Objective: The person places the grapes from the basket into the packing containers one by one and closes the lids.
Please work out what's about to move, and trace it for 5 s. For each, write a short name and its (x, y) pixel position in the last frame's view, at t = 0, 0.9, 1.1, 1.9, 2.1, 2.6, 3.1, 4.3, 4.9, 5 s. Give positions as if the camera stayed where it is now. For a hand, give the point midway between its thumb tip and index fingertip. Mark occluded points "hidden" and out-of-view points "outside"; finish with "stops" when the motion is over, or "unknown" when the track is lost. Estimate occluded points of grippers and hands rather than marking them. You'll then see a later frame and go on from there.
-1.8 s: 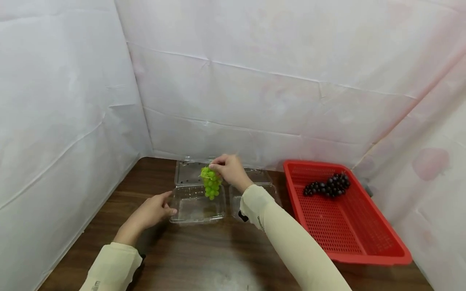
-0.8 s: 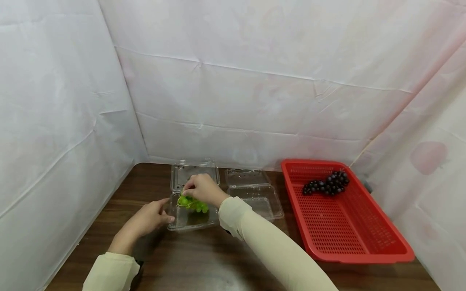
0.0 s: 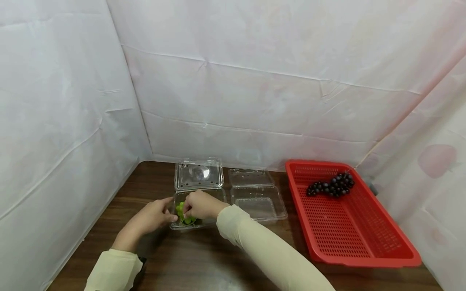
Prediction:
green grape bunch: (185, 214) (187, 203) stops
clear plastic clamshell container: (199, 200) (198, 199) (198, 198) (195, 194) stops
left hand: (172, 210) (175, 182) (175, 182) (168, 163) (166, 166) (165, 180) (170, 189) (168, 192) stops
right hand: (182, 219) (216, 176) (219, 176) (222, 165) (220, 168) (216, 178) (217, 190) stops

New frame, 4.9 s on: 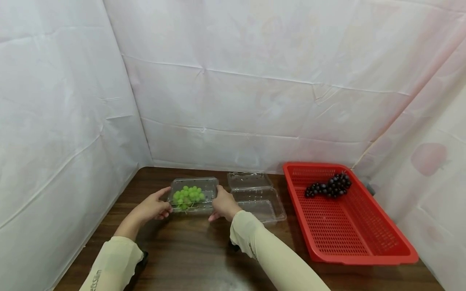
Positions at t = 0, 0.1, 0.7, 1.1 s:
left hand: (167, 198) (167, 198) (164, 194) (193, 195)
right hand: (214, 194) (214, 194) (217, 191) (240, 172)

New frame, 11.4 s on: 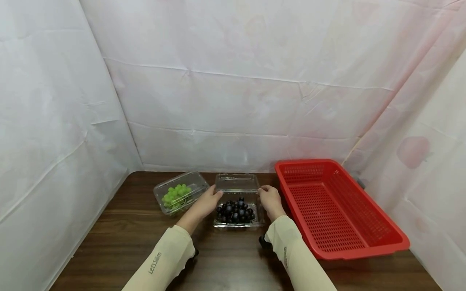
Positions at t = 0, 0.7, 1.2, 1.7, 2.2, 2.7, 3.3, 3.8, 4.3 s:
left hand: (216, 188) (215, 186) (215, 179) (208, 177) (207, 189) (208, 201) (211, 206) stops
right hand: (259, 188) (258, 187) (259, 183) (262, 180) (262, 188) (263, 202) (261, 208) stops

